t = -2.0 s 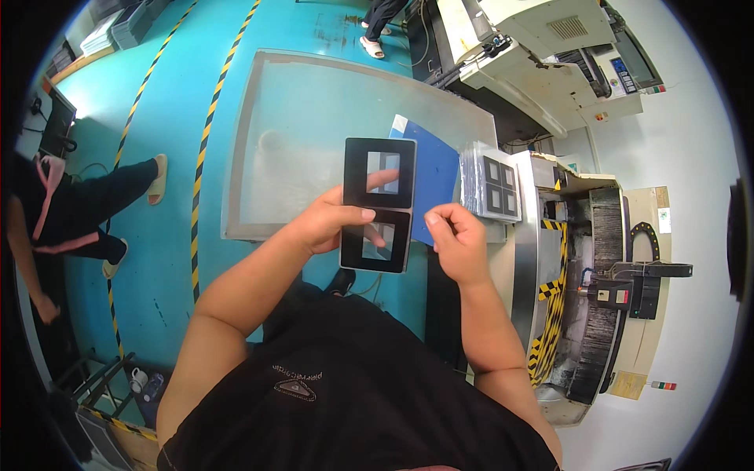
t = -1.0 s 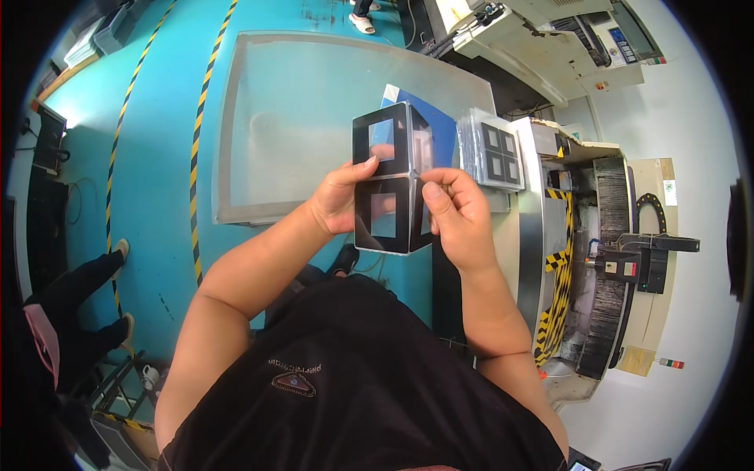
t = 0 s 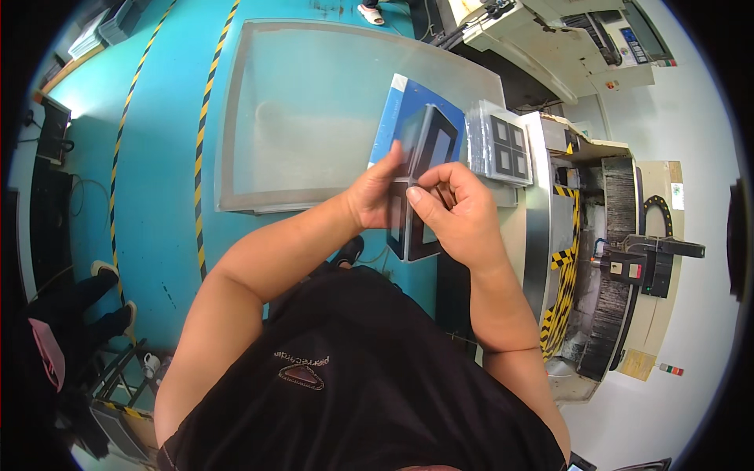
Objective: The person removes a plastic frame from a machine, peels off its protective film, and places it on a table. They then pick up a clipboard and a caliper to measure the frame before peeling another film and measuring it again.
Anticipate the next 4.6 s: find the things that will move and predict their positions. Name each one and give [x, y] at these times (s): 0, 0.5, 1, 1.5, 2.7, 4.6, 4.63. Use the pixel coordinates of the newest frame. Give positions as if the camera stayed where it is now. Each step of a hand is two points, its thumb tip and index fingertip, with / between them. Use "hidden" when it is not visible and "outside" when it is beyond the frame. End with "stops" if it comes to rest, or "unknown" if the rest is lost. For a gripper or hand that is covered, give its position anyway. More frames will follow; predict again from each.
black four-window plastic frame sheet: [422, 177] [423, 174] [412, 171] [410, 165] [405, 174] [351, 194] [350, 190]
blue clipboard folder: [406, 118] [406, 118] [406, 118] [406, 118] hidden [420, 143] [417, 141]
left hand: [392, 136]/[441, 164] [398, 133]/[449, 172] [394, 134]/[429, 165] [391, 130]/[434, 159] [399, 176]/[424, 171] [354, 193]/[364, 186] [352, 192]/[362, 186]
right hand: [415, 195]/[424, 185] [401, 190]/[413, 185] [385, 193]/[399, 186] [384, 183]/[396, 178] [434, 188]/[440, 170] [436, 189]/[449, 183] [433, 190]/[447, 183]

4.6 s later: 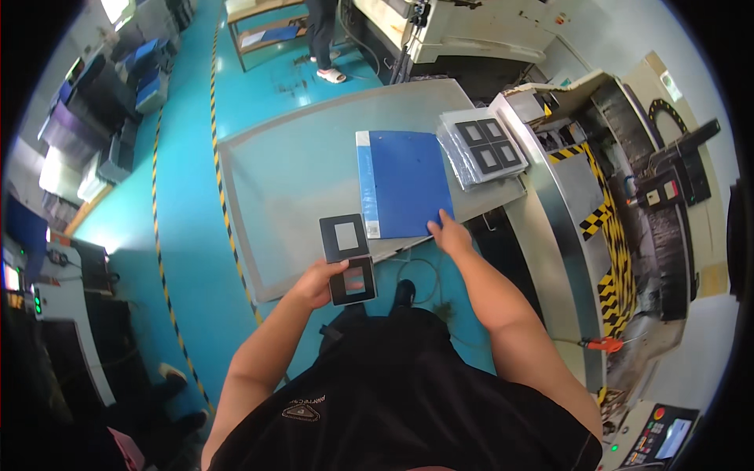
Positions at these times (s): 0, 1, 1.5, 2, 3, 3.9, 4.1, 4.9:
black four-window plastic frame sheet: [348, 258] [365, 231] [398, 292] [389, 362] [283, 402] outside outside outside
blue clipboard folder: [403, 184] [385, 244] [409, 288] [394, 352] [283, 360] [315, 465] outside outside
left hand: [348, 260]/[358, 250] [352, 225]/[356, 216] [386, 288]/[385, 281] [372, 362]/[370, 349] [280, 416]/[249, 421] outside outside outside
right hand: [433, 222]/[445, 209] [410, 293]/[404, 286] [440, 353]/[437, 339] [435, 400]/[430, 393] [321, 340]/[316, 339] [287, 395]/[292, 388] outside outside

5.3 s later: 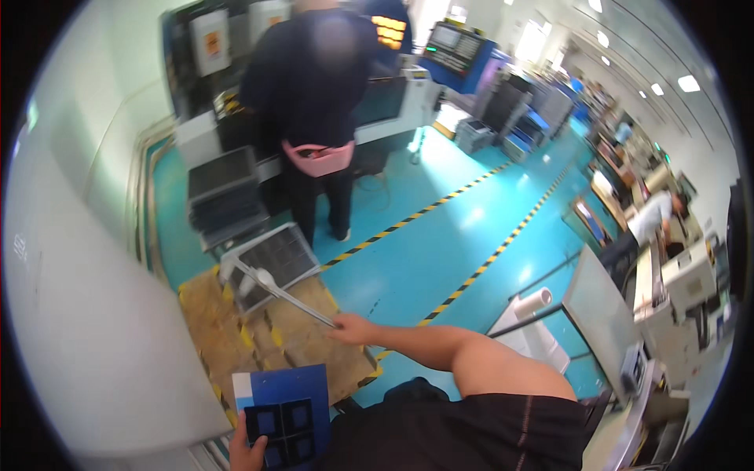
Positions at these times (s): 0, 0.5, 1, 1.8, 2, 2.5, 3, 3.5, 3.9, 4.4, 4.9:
black four-window plastic frame sheet: [280, 434] [427, 315] [510, 230] [546, 168] [550, 161] [559, 151] [571, 155] [573, 171] [571, 182] [563, 211] [576, 274]
blue clipboard folder: [284, 414] [454, 314] [531, 223] [560, 162] [563, 154] [570, 142] [582, 143] [588, 158] [583, 152] [549, 154] [568, 191]
metal dial caliper: [271, 286] [525, 324] [571, 245] [588, 174] [588, 161] [589, 144] [597, 139] [602, 155] [586, 145] [547, 143] [568, 178]
left hand: [266, 437]/[245, 409] [430, 305]/[431, 274] [511, 214]/[507, 200] [546, 152]/[543, 152] [550, 147]/[546, 147] [558, 139]/[556, 139] [570, 144]/[568, 145] [576, 158]/[576, 161] [578, 170]/[578, 174] [573, 196]/[575, 202] [573, 247]/[571, 249]
right hand: [324, 332]/[336, 331] [497, 352]/[496, 364] [550, 271]/[549, 281] [578, 195]/[577, 201] [579, 181]/[577, 186] [581, 161]/[583, 165] [592, 154]/[593, 156] [593, 171]/[593, 174] [575, 158]/[573, 161] [537, 153]/[534, 150] [554, 185]/[550, 180]

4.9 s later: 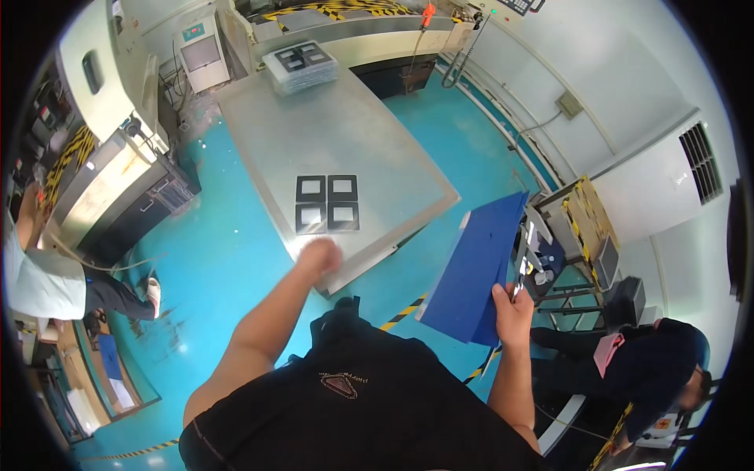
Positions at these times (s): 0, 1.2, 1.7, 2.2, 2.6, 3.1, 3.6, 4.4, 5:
black four-window plastic frame sheet: [326, 204] [326, 204] [326, 204] [326, 204] [326, 204] [326, 204] [326, 204] [375, 189] [388, 203]
blue clipboard folder: [477, 271] [441, 149] [354, 103] stops
metal dial caliper: [522, 265] [483, 101] [421, 89] [386, 113] [343, 113] [339, 111] [311, 117] [333, 94] [357, 121]
white printed paper sheets: hidden [417, 172] [322, 132] [284, 138] stops
left hand: [339, 240]/[340, 239] [401, 184]/[397, 167] [331, 143]/[333, 140] [399, 175]/[391, 178] [458, 191]/[450, 194] [458, 208]/[449, 212] [406, 202]/[393, 208] [414, 172]/[394, 183] [408, 199]/[397, 222]
right hand: [498, 289]/[503, 302] [483, 117]/[487, 121] [438, 90]/[440, 86] [400, 119]/[401, 117] [352, 118]/[353, 116] [349, 116]/[350, 112] [327, 119]/[325, 116] [342, 96]/[343, 100] [371, 118]/[363, 113]

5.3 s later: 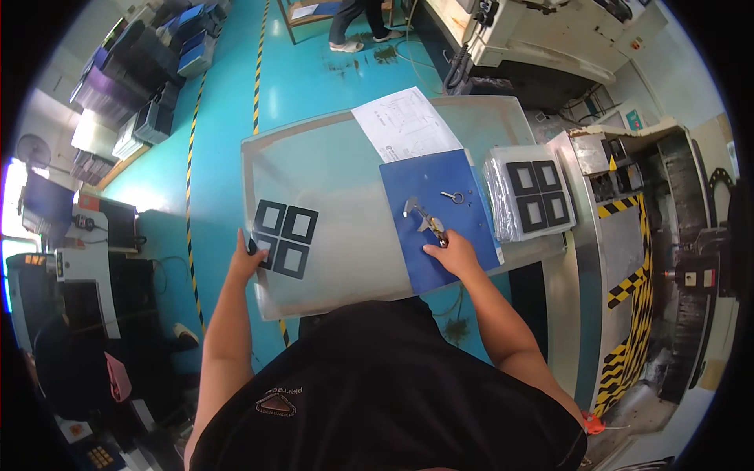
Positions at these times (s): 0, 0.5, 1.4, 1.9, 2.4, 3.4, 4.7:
black four-window plastic frame sheet: [282, 238] [280, 240] [268, 275] [287, 237] [288, 234] [206, 336] [189, 370]
metal dial caliper: [432, 225] [415, 241] [256, 232] [324, 186] [313, 198] [182, 309] [185, 387]
left hand: [266, 252]/[238, 229] [259, 233]/[253, 237] [252, 251]/[265, 251] [209, 230]/[257, 226] [239, 233]/[268, 220] [175, 354]/[181, 334] [186, 389]/[185, 383]
right hand: [427, 248]/[445, 244] [412, 257]/[417, 258] [256, 248]/[266, 221] [303, 215]/[316, 208] [296, 216]/[304, 209] [185, 324]/[192, 322] [183, 388]/[185, 383]

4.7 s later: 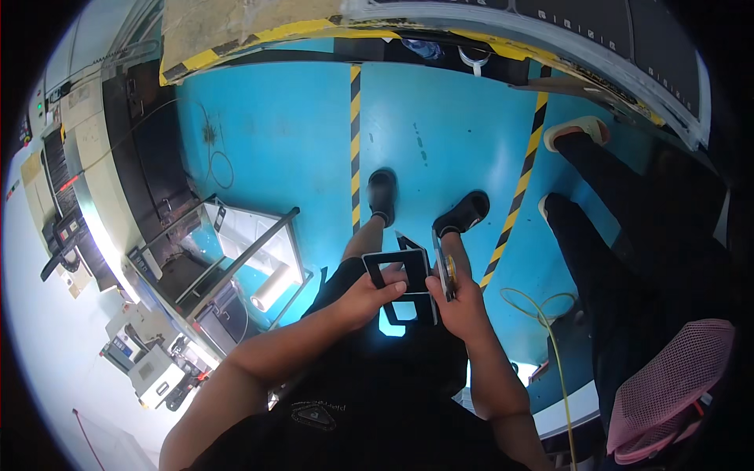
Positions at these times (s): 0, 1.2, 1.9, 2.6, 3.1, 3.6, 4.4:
black four-window plastic frame sheet: [402, 286] [176, 279] [89, 216] [108, 270] [134, 309] [146, 319] [164, 365]
metal dial caliper: [444, 268] [164, 235] [74, 185] [93, 256] [121, 296] [134, 323] [138, 340]
left hand: [403, 283]/[415, 283] [151, 266]/[170, 254] [91, 228]/[91, 218] [106, 276]/[109, 270] [133, 314]/[135, 309] [145, 323]/[150, 320] [165, 371]/[170, 368]
right hand: [428, 281]/[435, 274] [164, 251]/[177, 242] [77, 194]/[78, 187] [97, 263]/[101, 258] [125, 300]/[126, 296] [134, 325]/[135, 321] [135, 338]/[138, 337]

